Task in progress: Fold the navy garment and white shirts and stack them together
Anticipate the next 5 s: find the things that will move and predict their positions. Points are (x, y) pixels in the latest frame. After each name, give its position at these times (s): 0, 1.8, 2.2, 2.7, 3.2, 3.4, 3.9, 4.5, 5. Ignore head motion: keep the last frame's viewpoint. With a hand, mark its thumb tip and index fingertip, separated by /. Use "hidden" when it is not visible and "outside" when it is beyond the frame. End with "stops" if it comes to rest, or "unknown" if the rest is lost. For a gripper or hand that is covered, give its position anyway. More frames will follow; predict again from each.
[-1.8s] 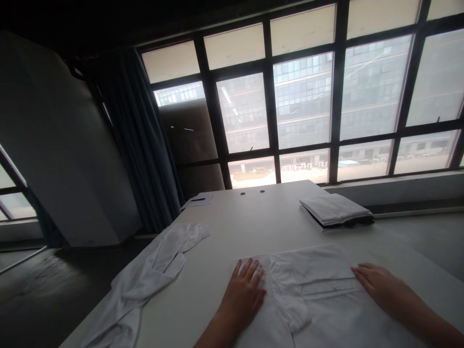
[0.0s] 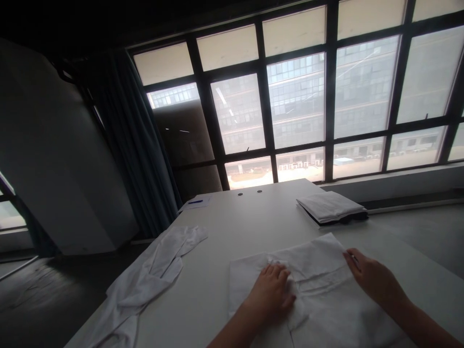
white shirt: (308, 295) (324, 298) (295, 297) (292, 297) (291, 295) (285, 301) (283, 303) stops
right hand: (346, 257)/(347, 260) (304, 235)/(300, 233) (279, 259)/(276, 253) (265, 283)/(265, 272) (297, 247)/(297, 249) (293, 256)/(303, 266) (289, 258)/(303, 273) (297, 262)/(305, 272) (300, 263)/(304, 267)

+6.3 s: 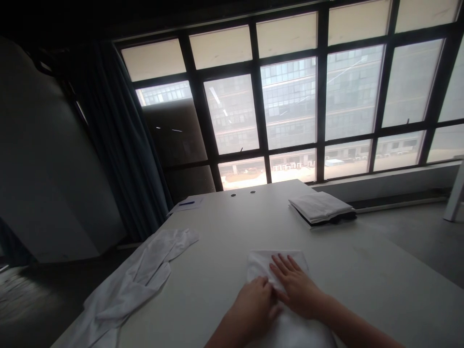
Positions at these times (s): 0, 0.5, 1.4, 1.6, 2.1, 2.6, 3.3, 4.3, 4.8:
white shirt: (283, 295) (278, 278) (256, 256) (257, 258) (256, 260) (256, 264) (259, 269) (257, 272) (264, 279)
left hand: (277, 307)/(276, 283) (274, 297)/(256, 260) (266, 282)/(267, 284) (267, 285)/(268, 289) (248, 295)/(255, 300) (229, 309)/(238, 307) (259, 304)/(258, 271) (280, 336)/(274, 331) outside/(277, 343)
right hand: (274, 294)/(268, 266) (299, 250)/(296, 243) (297, 281)/(284, 276) (298, 283)/(284, 280) (300, 292)/(275, 284) (285, 296)/(281, 296) (271, 335)/(263, 324) (298, 252)/(291, 244) (296, 250)/(300, 257)

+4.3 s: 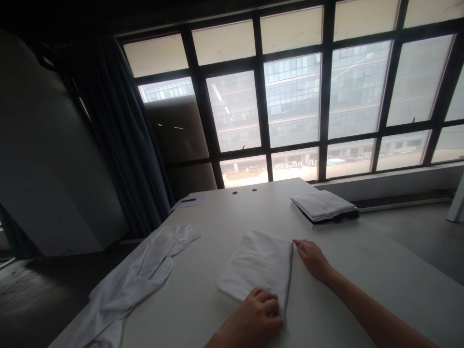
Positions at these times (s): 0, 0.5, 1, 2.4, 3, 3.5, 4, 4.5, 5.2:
white shirt: (259, 268) (265, 275) (268, 273) (270, 280) (270, 281) (272, 300) (277, 303) (276, 300) (268, 253)
left hand: (281, 330)/(276, 325) (287, 342)/(279, 337) unknown
right hand: (300, 249)/(293, 241) (297, 247)/(302, 254) (302, 248)/(301, 250) (274, 288)/(271, 263) (285, 278)/(284, 255) (282, 290)/(271, 276) (281, 273)/(283, 253) (292, 261)/(286, 253) (296, 261)/(294, 263)

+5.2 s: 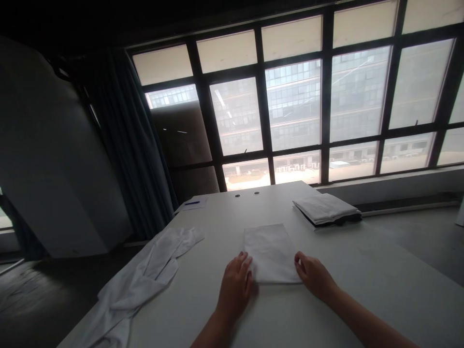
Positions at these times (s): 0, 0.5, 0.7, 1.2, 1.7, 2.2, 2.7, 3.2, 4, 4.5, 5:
white shirt: (270, 254) (260, 257) (260, 259) (261, 259) (257, 263) (257, 263) (257, 263) (260, 266) (300, 260) (334, 198) (326, 198)
left hand: (247, 275)/(253, 260) (275, 309)/(276, 289) (275, 309)/(277, 292) (282, 304)/(280, 301) (280, 297)/(280, 294) (286, 313)/(281, 310) (268, 313)/(281, 302) (274, 304)/(277, 285) (262, 290)/(266, 279) (263, 298)/(271, 287) (264, 297)/(268, 293)
right hand: (298, 263)/(297, 265) (291, 279)/(282, 276) (295, 272)/(285, 260) (289, 271)/(282, 272) (287, 283)/(274, 279) (282, 296)/(281, 304) (289, 290)/(275, 273) (288, 282)/(274, 277) (319, 237)/(314, 234) (342, 178)/(343, 180) (331, 211)/(327, 210)

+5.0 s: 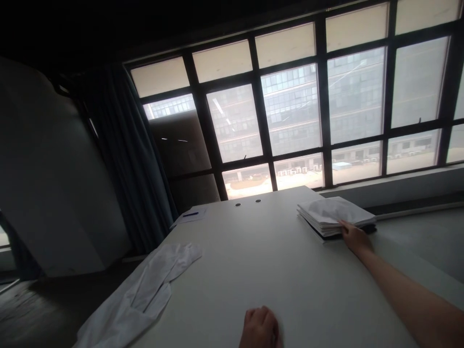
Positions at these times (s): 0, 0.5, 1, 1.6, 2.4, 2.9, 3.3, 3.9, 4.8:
white shirt: (136, 295) (136, 295) (136, 295) (136, 295) (148, 304) (291, 327) (287, 325) (271, 324) (293, 301)
left hand: (270, 336)/(275, 330) (272, 342)/(276, 329) outside/(278, 329) outside/(253, 328) (180, 299)/(174, 293) outside (250, 316)/(248, 326) (234, 308)/(234, 323) (222, 305)/(228, 300)
right hand: (341, 222)/(337, 221) (336, 234)/(332, 221) (322, 252)/(317, 237) (290, 327)/(279, 309) (290, 325)/(279, 313) (290, 312)/(279, 301) outside/(271, 327) outside/(270, 343) (344, 234)/(347, 235)

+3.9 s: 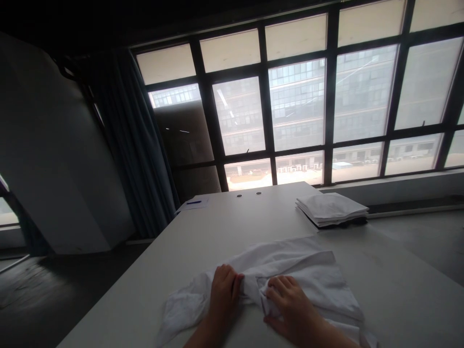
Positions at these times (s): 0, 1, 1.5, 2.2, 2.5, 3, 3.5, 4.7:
white shirt: (268, 288) (288, 270) (275, 274) (274, 278) (277, 284) (260, 300) (246, 271) (242, 253)
left hand: (238, 273)/(238, 285) (227, 273)/(232, 269) (238, 277)/(242, 266) (237, 282)/(240, 272) (219, 264)/(221, 261) (195, 314)/(201, 299) (184, 254)/(179, 239) (254, 308)/(260, 296)
right hand: (272, 311)/(267, 299) (335, 217)/(338, 218) (292, 266)/(288, 240) (299, 250)/(293, 247) (308, 233)/(306, 232) (335, 340)/(317, 313) (272, 206)/(271, 194) (282, 253)/(280, 249)

